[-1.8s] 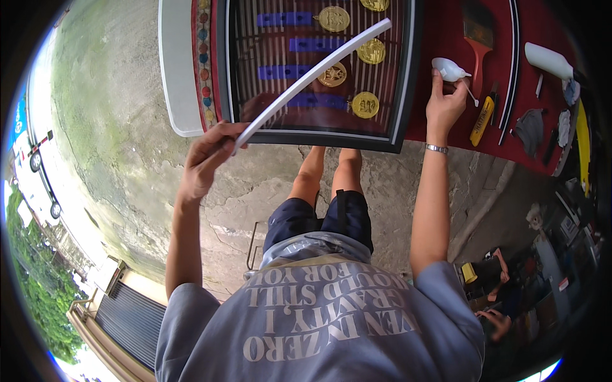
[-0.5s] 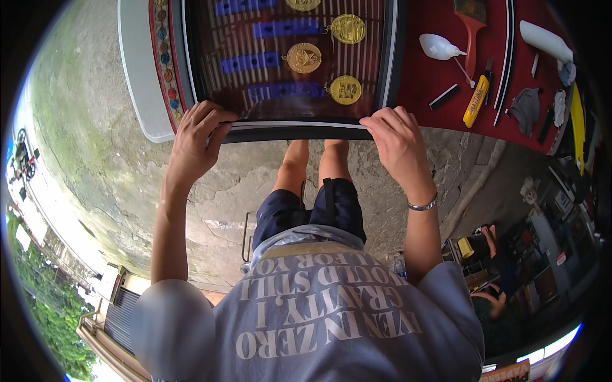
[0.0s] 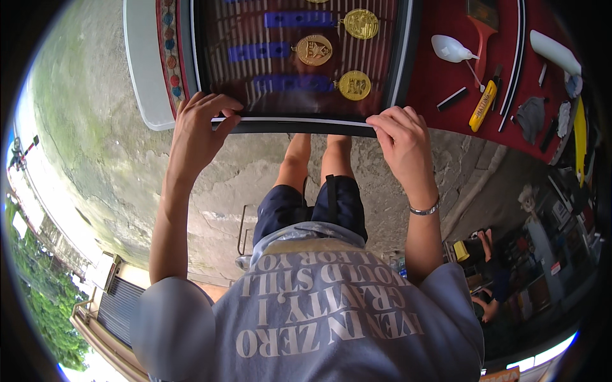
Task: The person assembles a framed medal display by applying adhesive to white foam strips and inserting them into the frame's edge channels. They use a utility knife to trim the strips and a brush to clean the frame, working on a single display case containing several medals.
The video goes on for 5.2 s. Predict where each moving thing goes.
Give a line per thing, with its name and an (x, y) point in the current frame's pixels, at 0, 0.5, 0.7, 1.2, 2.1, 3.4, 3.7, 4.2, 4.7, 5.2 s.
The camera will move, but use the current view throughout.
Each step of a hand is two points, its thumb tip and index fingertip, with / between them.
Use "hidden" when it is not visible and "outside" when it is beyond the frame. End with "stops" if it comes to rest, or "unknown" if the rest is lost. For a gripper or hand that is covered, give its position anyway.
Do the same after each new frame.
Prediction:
white foam strip: (298, 119) (297, 120) (290, 121) (273, 121) (263, 121) (221, 121) (221, 122) (252, 123) (260, 121) (298, 121)
left hand: (234, 116)/(234, 108) (232, 119)/(227, 109) (231, 131)/(225, 110) (231, 131)/(200, 102) (234, 136)/(221, 116) (234, 120)/(215, 114) (235, 119)/(215, 113) (217, 138)/(202, 132) (240, 136)/(232, 114) (228, 131)/(219, 116)
right hand: (378, 127)/(375, 120) (374, 137)/(373, 121) (375, 136)/(373, 120) (325, 139)/(332, 117) (284, 139)/(281, 115) (226, 107)/(227, 96) (229, 104)/(229, 95) (257, 117)/(270, 123) (278, 135)/(276, 119) (353, 136)/(357, 121)

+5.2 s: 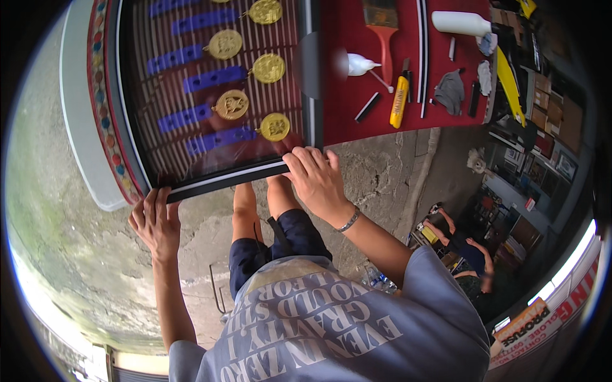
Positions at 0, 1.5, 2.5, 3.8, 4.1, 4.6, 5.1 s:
yellow and black utility knife: (400, 99) (408, 104) (303, 159) (247, 225) (175, 236) (162, 216) (160, 218)
steel utility knife blade: hidden (405, 79) (283, 140) (215, 215) (147, 237) (137, 208) (140, 211)
left hand: (175, 198)/(163, 186) (217, 214)/(217, 209) (295, 173)/(324, 149) (231, 238)/(254, 204) (177, 210)/(172, 214) (171, 190)/(158, 187) (171, 193)/(160, 188)
right hand: (287, 172)/(287, 158) (398, 116)/(410, 106) (318, 173)/(309, 171) (279, 231)/(285, 211) (298, 171)/(296, 149) (255, 180)/(250, 160) (183, 198)/(170, 187)

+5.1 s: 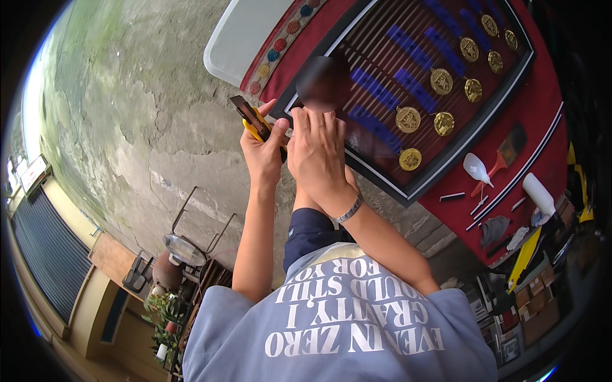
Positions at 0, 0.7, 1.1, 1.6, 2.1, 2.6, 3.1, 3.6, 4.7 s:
yellow and black utility knife: (258, 127) (253, 125) (306, 198) (303, 200) (334, 196) (389, 205) (416, 200) (427, 201) (444, 174)
steel utility knife blade: (237, 101) (234, 100) (266, 163) (270, 178) (312, 158) (391, 170) hidden hidden (423, 206)
small black knife slider: hidden hidden hidden hidden hidden hidden (385, 240) (421, 229) hidden
left hand: (286, 118)/(274, 103) (279, 116)/(268, 104) (281, 186)/(303, 171) (287, 208)/(320, 190) (332, 188)/(355, 189) (410, 200)/(408, 205) (427, 184)/(434, 188) (444, 219)/(443, 179) (457, 164)/(461, 155)
right hand: (296, 133)/(297, 114) (389, 195)/(399, 181) (342, 218)/(349, 198) (323, 222)/(319, 208) (357, 234)/(358, 208) (390, 244)/(401, 221) (398, 242)/(398, 234) (442, 230)/(436, 218) (428, 219)/(429, 216)

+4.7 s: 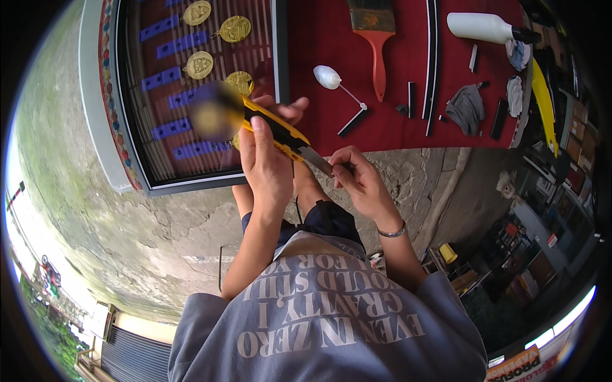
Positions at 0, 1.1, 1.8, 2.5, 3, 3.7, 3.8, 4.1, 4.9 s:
yellow and black utility knife: (273, 128) (271, 166) (146, 208) (139, 164) stops
steel utility knife blade: (318, 160) (299, 160) (187, 158) (168, 171) stops
left hand: (246, 118)/(262, 98) (301, 161)/(297, 165) (143, 199)/(147, 195) (152, 192)/(145, 190) (166, 191)/(160, 189) (170, 183)/(161, 182) stops
right hand: (336, 169)/(333, 166) (326, 164)/(324, 151) (189, 153)/(181, 148) (175, 164)/(166, 164) (176, 165)/(165, 166) (180, 167)/(165, 168) stops

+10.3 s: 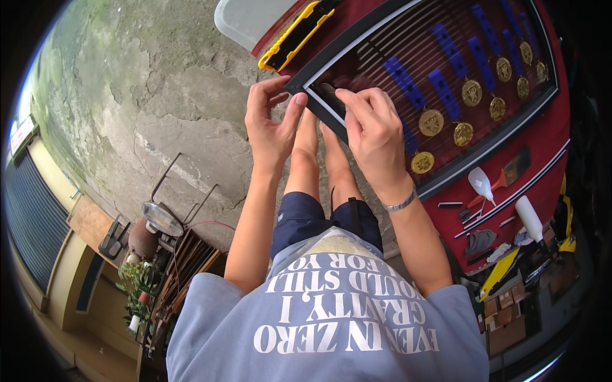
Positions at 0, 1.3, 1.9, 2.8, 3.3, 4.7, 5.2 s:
steel utility knife blade: (331, 93) (328, 92) (331, 91) (334, 89) (334, 89) (439, 107) (444, 200)
left hand: (303, 95)/(288, 80) (303, 95)/(287, 79) (304, 95)/(289, 78) (304, 95)/(288, 79) (304, 95)/(288, 79) (265, 73)/(254, 66) (442, 201)/(439, 168)
right hand: (351, 112)/(342, 91) (348, 112)/(339, 92) (349, 108)/(343, 88) (354, 105)/(346, 86) (354, 105)/(347, 86) (449, 113)/(452, 93) (450, 212)/(461, 194)

